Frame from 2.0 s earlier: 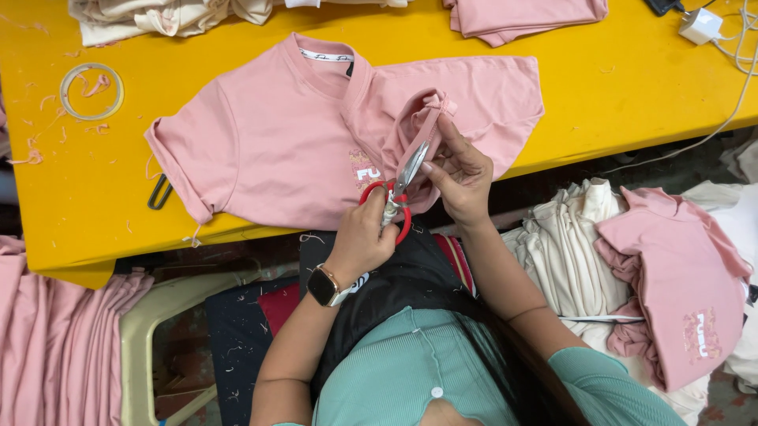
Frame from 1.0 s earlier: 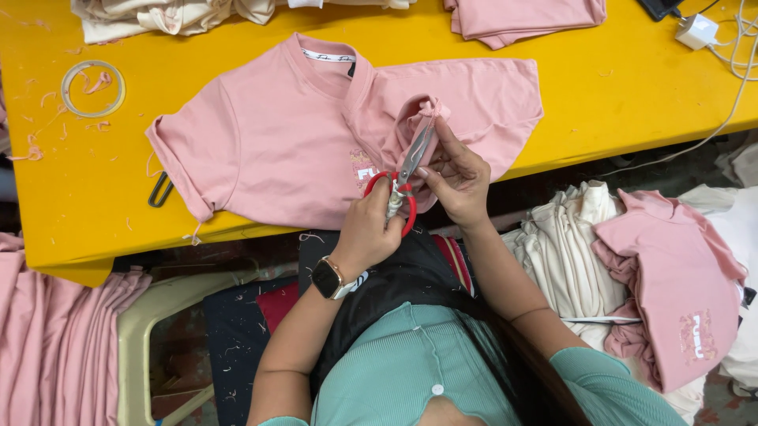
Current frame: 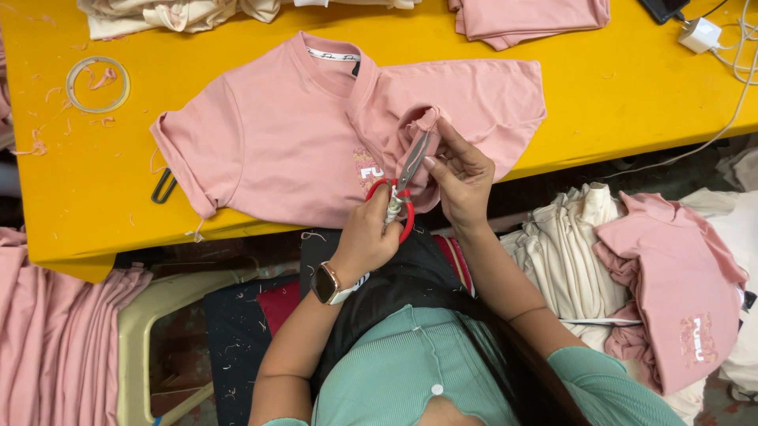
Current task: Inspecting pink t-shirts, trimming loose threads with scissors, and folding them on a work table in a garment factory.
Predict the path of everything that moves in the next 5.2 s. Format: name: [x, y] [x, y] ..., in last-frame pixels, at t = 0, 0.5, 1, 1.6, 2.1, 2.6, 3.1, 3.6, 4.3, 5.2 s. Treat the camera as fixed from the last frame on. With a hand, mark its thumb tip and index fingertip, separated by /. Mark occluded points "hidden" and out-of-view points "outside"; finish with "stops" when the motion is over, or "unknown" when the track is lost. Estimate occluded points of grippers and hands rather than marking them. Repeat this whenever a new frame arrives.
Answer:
left hand: [394, 222]/[397, 195] [384, 222]/[384, 194] [386, 226]/[388, 197] [387, 226]/[388, 195] [391, 228]/[394, 200] [382, 227]/[380, 197] [385, 225]/[385, 193] [389, 227]/[391, 198] [385, 224]/[389, 194] [380, 227]/[380, 199]
right hand: [424, 159]/[444, 121] [428, 156]/[452, 111] [435, 152]/[460, 137] [437, 156]/[458, 112] [434, 155]/[459, 116] [432, 158]/[460, 112] [422, 163]/[450, 116] [429, 157]/[453, 117] [423, 159]/[451, 112] [418, 165]/[442, 118]

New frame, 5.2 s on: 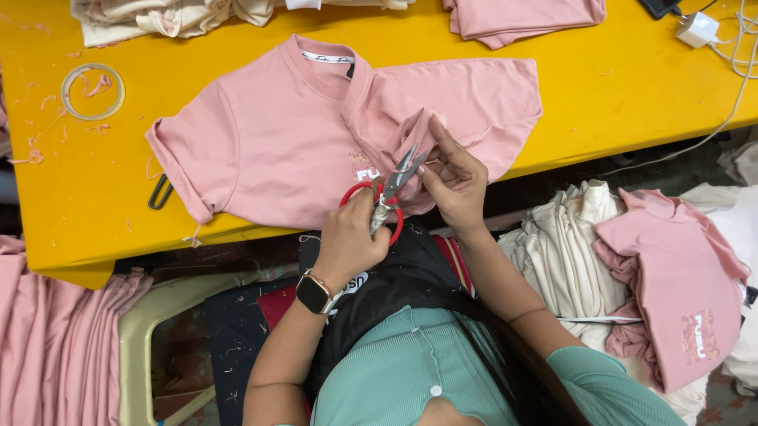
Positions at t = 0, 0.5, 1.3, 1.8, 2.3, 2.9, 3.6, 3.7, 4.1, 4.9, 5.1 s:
pink t-shirt with logo: [342, 140] [341, 140] [342, 142] [341, 142] [341, 142] [341, 142] [340, 143] [341, 143] [341, 143] [367, 137] [379, 132]
red-handled scissors: [386, 198] [388, 198] [383, 199] [391, 198] [394, 197] [395, 191] [389, 196] [392, 193] [379, 188] [101, 178] [101, 178]
left hand: [378, 229]/[377, 201] [378, 231]/[382, 204] [375, 230]/[377, 205] [384, 228]/[388, 202] [386, 228]/[387, 200] [389, 223]/[392, 196] [385, 225]/[387, 197] [387, 223]/[388, 195] [381, 219]/[381, 190] [230, 186]/[206, 185] [157, 145]/[148, 150]
right hand: [414, 166]/[437, 119] [415, 170]/[437, 124] [418, 161]/[435, 121] [420, 162]/[432, 130] [424, 162]/[444, 122] [417, 167]/[438, 124] [415, 164]/[435, 125] [414, 165]/[434, 126] [422, 161]/[440, 121] [517, 150]/[529, 135] [572, 94]/[566, 87]

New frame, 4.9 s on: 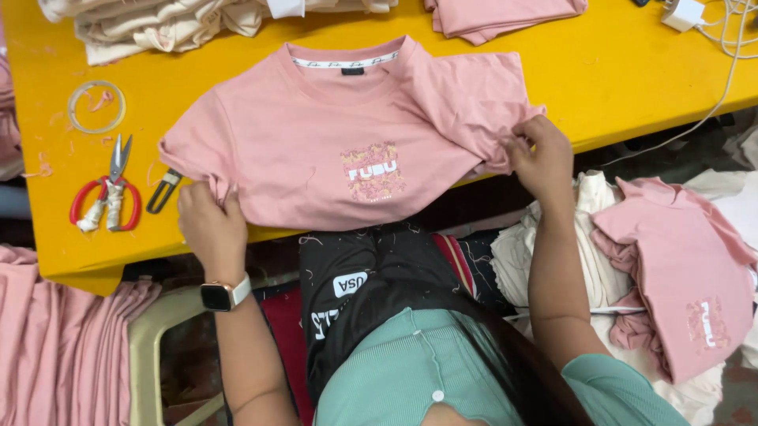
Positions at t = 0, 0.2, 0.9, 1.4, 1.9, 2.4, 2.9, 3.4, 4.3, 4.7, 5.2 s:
pink t-shirt with logo: [355, 140] [364, 133] [426, 157] [417, 175] [366, 128] [374, 148] [359, 147] [365, 113] [369, 115] [357, 116] [356, 112]
left hand: [227, 193]/[204, 193] [154, 156]/[147, 160] [296, 237]/[290, 252] [241, 280]/[227, 264] outside [214, 172]/[199, 169] [72, 104]/[23, 88] [271, 234]/[231, 217] [197, 201]/[185, 203] [113, 172]/[113, 151] [102, 185]/[104, 172]
right hand: [503, 145]/[514, 129] [551, 86]/[544, 79] [702, 139]/[657, 155] [639, 95]/[602, 81] [588, 6]/outside [546, 97]/[565, 71] outside [535, 151]/[533, 131] [578, 128]/[578, 139] [562, 105]/[549, 89] [583, 97]/[570, 82]

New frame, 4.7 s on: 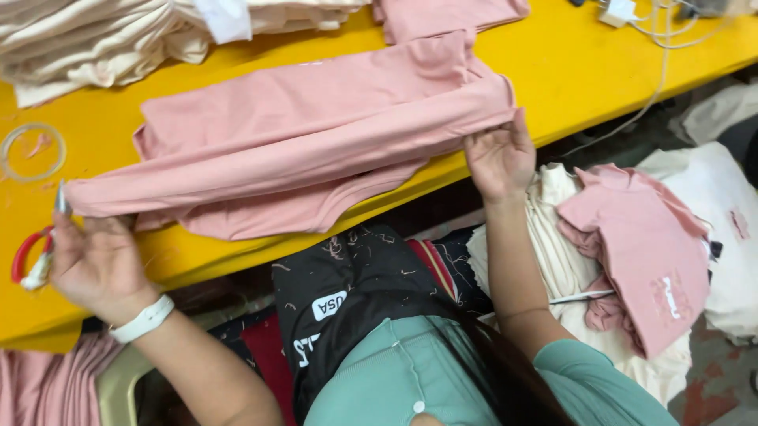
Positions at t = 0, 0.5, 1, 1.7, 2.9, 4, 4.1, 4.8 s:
red-handled scissors: [50, 237] [50, 237] [50, 237] [50, 237] [50, 237] [30, 208] [92, 189] [353, 187]
left hand: [62, 227]/[60, 203] [50, 243]/[51, 227] [98, 252]/[77, 220] [144, 261]/[169, 217] [117, 239]/[91, 227] [53, 223]/[29, 225] [115, 201]/[98, 195] [359, 192]/[347, 189]
right hand: [521, 113]/[506, 99] [538, 104]/[524, 92] [600, 77]/[567, 44] [581, 70]/[561, 59] [586, 122]/[563, 143] [377, 165]/[379, 135] [377, 167]/[377, 134] [372, 187]/[381, 153]

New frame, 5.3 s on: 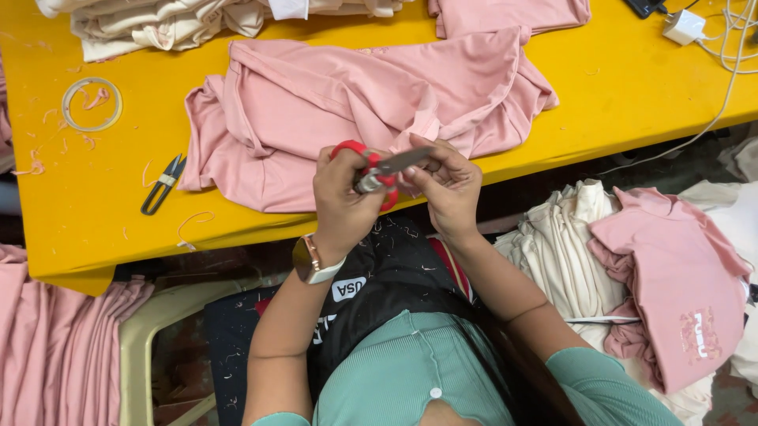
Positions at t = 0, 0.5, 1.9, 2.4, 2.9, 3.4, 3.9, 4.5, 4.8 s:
red-handled scissors: [379, 173] [355, 200] [387, 145] [354, 128] [331, 188] [332, 187] [363, 210] [372, 208] [370, 209]
left hand: [395, 175]/[377, 169] [342, 226]/[340, 193] [392, 164]/[383, 146] [381, 153]/[367, 132] [305, 210]/[319, 176] [314, 212]/[322, 189] [357, 237]/[353, 205] [365, 235]/[363, 207] [361, 239]/[366, 214]

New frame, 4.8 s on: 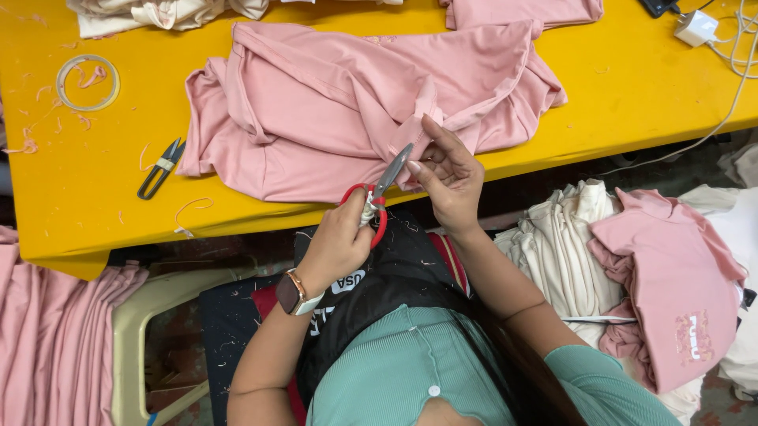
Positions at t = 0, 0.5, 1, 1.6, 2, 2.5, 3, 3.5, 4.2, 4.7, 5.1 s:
red-handled scissors: [374, 199] [355, 177] [335, 210] [368, 205] [372, 201] [376, 200] [378, 195] stops
left hand: [364, 229]/[371, 203] [378, 189]/[360, 176] [359, 224]/[346, 211] [366, 229]/[360, 205] [375, 226]/[369, 198] [371, 229]/[369, 202] [377, 224]/[373, 193] stops
right hand: [407, 168]/[428, 124] [411, 178]/[408, 131] [385, 166]/[394, 117] [397, 170]/[412, 125] [398, 173]/[417, 128] [403, 165]/[419, 130] [399, 169]/[417, 124] [406, 159]/[415, 131] [395, 168]/[408, 122] stops

